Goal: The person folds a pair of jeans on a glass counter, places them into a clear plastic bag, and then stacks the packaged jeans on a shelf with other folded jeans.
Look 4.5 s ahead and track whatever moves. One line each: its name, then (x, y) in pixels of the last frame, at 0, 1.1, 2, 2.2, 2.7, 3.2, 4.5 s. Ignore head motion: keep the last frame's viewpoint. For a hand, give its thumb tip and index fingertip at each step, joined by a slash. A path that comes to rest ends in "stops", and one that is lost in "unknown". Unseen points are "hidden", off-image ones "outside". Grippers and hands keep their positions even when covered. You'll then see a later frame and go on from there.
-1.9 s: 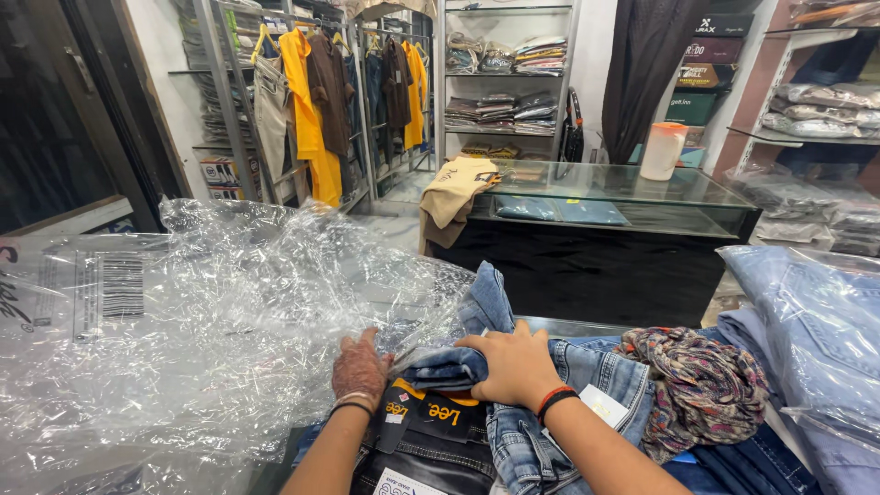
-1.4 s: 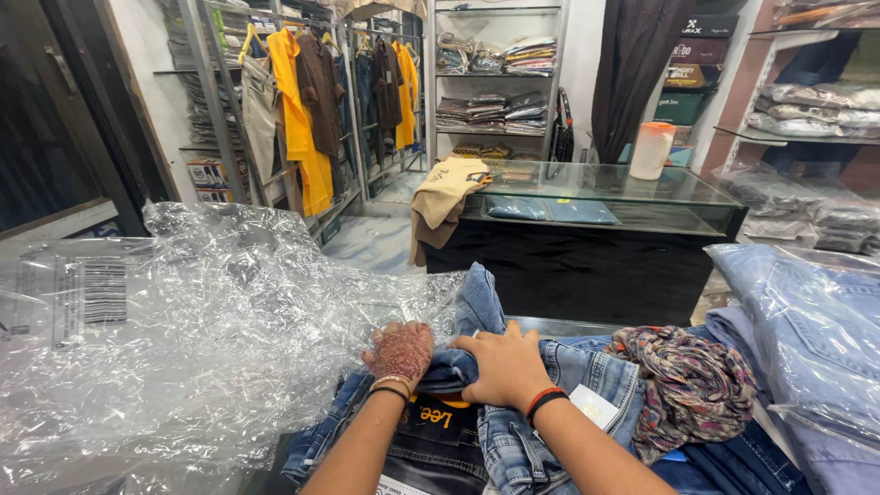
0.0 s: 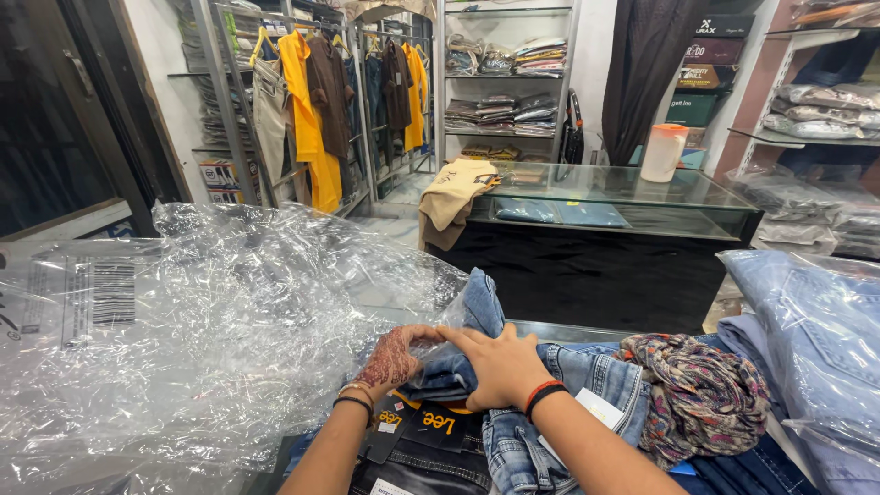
light blue jeans with tags: (523, 396) (524, 393) (500, 393) (494, 394) (493, 392) (496, 385) (488, 387)
clear plastic bag: (382, 302) (374, 305) (355, 309) (356, 307) (351, 305) (355, 304) (367, 298)
left hand: (417, 365)/(439, 340) (423, 344)/(422, 335) (393, 355)/(403, 336) (402, 358)/(408, 337) (390, 361)/(401, 352) (404, 379)/(400, 348) (382, 318)/(379, 322)
right hand: (476, 412)/(443, 328) (469, 406)/(455, 353) (471, 406)/(452, 332) (475, 428)/(428, 345) (458, 396)/(453, 364) (473, 372)/(467, 348) (464, 391)/(454, 366)

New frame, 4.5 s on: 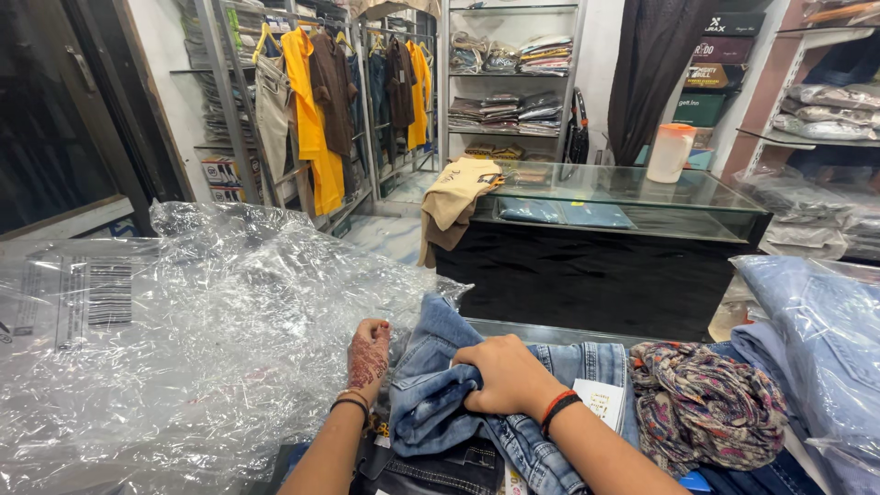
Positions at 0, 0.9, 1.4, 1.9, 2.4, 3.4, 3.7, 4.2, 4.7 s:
light blue jeans with tags: (495, 396) (492, 399) (478, 394) (484, 395) (462, 412) (459, 428) (463, 421) (468, 422) (470, 421)
clear plastic bag: (371, 302) (381, 276) (384, 285) (394, 287) (361, 264) (381, 296) (378, 303) stops
left hand: (386, 323)/(383, 326) (393, 312)/(400, 314) (425, 350)/(419, 311) (410, 332)/(413, 301) (447, 332)/(443, 298) (425, 376)/(424, 356) (419, 391)/(399, 354) (409, 391)/(341, 376) (411, 393)/(369, 377)
right hand: (470, 400)/(459, 373) (470, 407)/(456, 380) (475, 381)/(452, 295) (468, 367)/(454, 274) (441, 345)/(452, 285) (445, 379)/(448, 350) (457, 358)/(474, 302) (462, 337)/(461, 320) (473, 340)/(482, 321)

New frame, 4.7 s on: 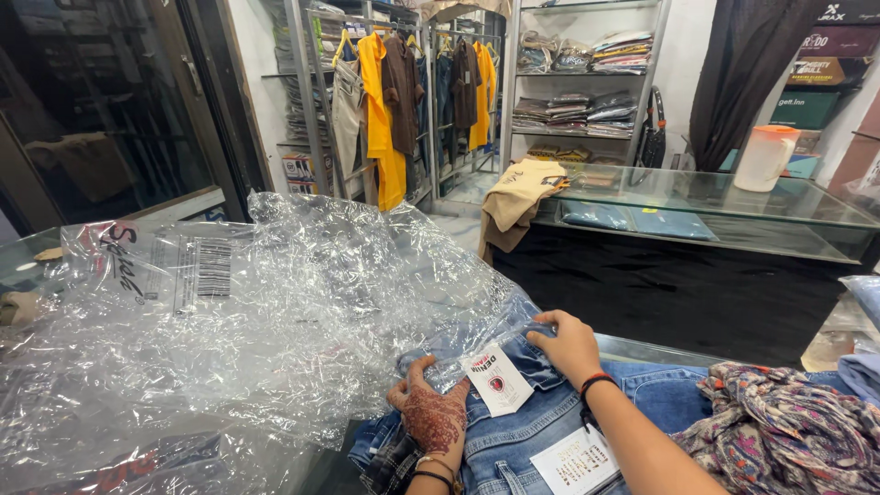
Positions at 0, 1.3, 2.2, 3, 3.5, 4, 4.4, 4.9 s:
light blue jeans with tags: (525, 415) (526, 415) (533, 419) (522, 423) (529, 419) (538, 316) (538, 310) (532, 399)
clear plastic bag: (443, 296) (457, 300) (477, 306) (490, 315) (494, 318) (519, 293) (526, 286) (502, 325)
left hand: (469, 380)/(430, 361) (447, 377)/(418, 364) (466, 382)/(444, 367) (451, 380)/(423, 373) (460, 381)/(438, 362) (438, 308)/(440, 315) (432, 295)/(436, 299) (495, 384)/(451, 350)
right hand: (531, 336)/(541, 319) (570, 349)/(579, 358) (573, 360)/(571, 343) (580, 373)/(590, 366) (587, 358)/(572, 379) (606, 290)/(595, 297) (619, 277)/(609, 283) (583, 343)/(586, 351)

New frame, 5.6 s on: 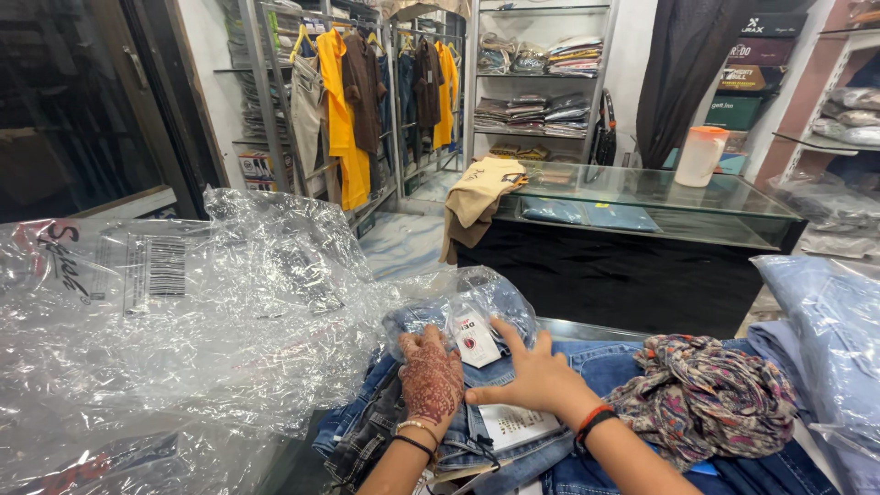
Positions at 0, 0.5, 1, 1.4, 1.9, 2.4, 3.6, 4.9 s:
light blue jeans with tags: (488, 378) (481, 372) (474, 379) (479, 371) (489, 370) (479, 373) (476, 366) (461, 339)
clear plastic bag: (454, 309) (455, 307) (456, 307) (461, 309) (465, 295) (457, 293) (465, 318) (459, 323)
left hand: (455, 352)/(438, 336) (461, 350)/(441, 339) (465, 352)/(408, 338) (456, 357)/(448, 334) (489, 361)/(477, 336) (486, 374)/(471, 365) (470, 378)/(476, 339) (446, 385)/(440, 350)
right hand: (469, 405)/(493, 317) (461, 411)/(493, 326) (434, 415)/(482, 369) (467, 405)/(493, 366) (489, 385)/(508, 369) (481, 371)/(494, 358) (479, 387)/(483, 368) (461, 321)/(459, 308)

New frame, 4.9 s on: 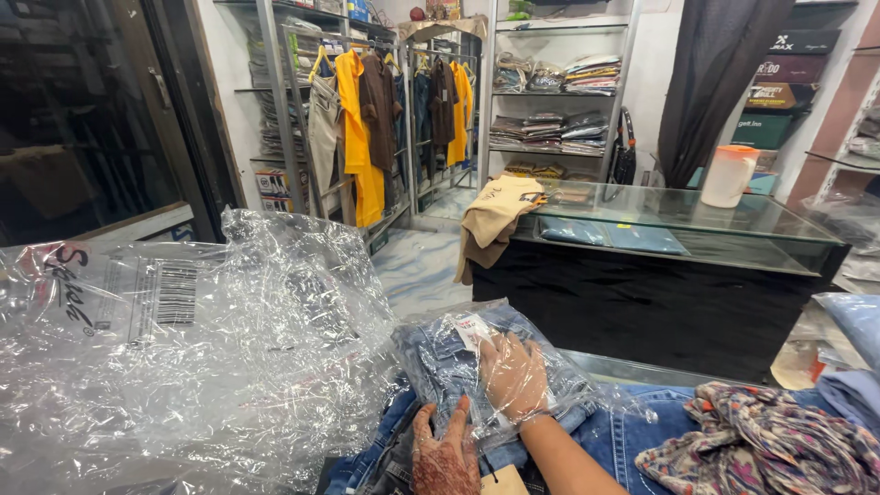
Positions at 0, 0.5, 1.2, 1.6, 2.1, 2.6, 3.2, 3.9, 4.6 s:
light blue jeans with tags: (484, 378) (485, 375) (490, 387) (489, 389) (481, 387) (477, 382) (486, 374) (480, 373) (523, 389)
clear plastic bag: (481, 360) (486, 358) (491, 373) (489, 378) (485, 377) (482, 380) (491, 377) (489, 385) (534, 373)
left hand: (469, 433)/(462, 391) (520, 392)/(493, 362) (550, 463)/(497, 404) (558, 467)/(505, 416) (514, 448)/(507, 403) (541, 463)/(528, 443) (521, 382)/(490, 365) (505, 438)/(454, 360) (479, 369)/(442, 372)
right hand: (484, 357)/(481, 342) (492, 415)/(488, 370) (508, 391)/(539, 358) (517, 372)/(546, 343) (524, 475)/(505, 384) (519, 429)/(508, 367) (527, 406)/(518, 374) (531, 416)/(555, 349) (580, 417)/(596, 372)

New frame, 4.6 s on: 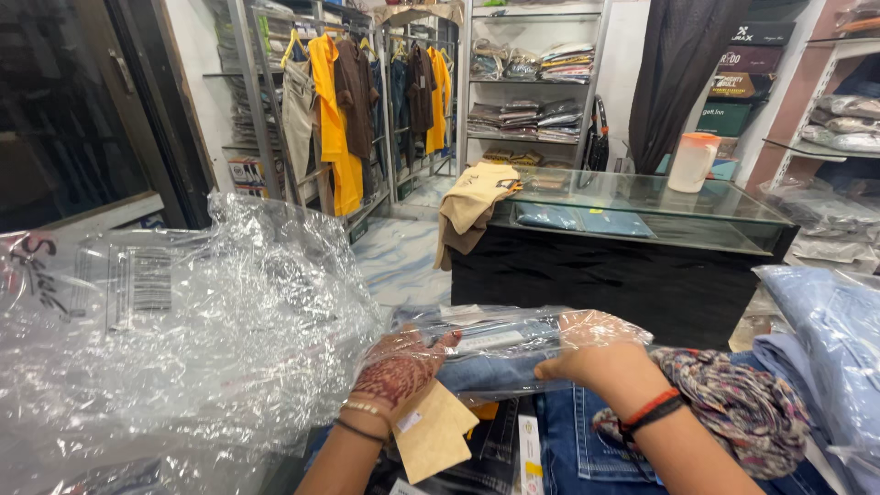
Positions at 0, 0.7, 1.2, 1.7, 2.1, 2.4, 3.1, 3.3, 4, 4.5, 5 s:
light blue jeans with tags: (492, 355) (471, 369) (466, 368) (471, 372) (472, 369) (472, 367) (473, 369) (473, 369) (473, 369) (468, 368) (464, 371)
clear plastic bag: (502, 338) (478, 392) (474, 392) (475, 390) (475, 380) (475, 378) (478, 376) (476, 376) (476, 373) (470, 376) (466, 375)
left hand: (450, 336)/(417, 342) (449, 423)/(421, 386) (447, 428)/(420, 383) (474, 478)/(443, 396) (453, 450)/(441, 400) (438, 451)/(441, 411) (443, 448)/(443, 419) (448, 435)/(444, 418) (468, 433)/(443, 398) (456, 413)/(438, 391) (436, 384)/(421, 372)
right hand: (542, 376)/(558, 336) (544, 428)/(538, 385) (541, 420)/(539, 391) (537, 485)/(532, 442) (562, 433)/(565, 412) (561, 429)/(559, 384) (578, 427)/(576, 416) (577, 426)/(574, 412) (563, 414)/(569, 404) (576, 393)/(582, 387) (571, 416)/(571, 410)

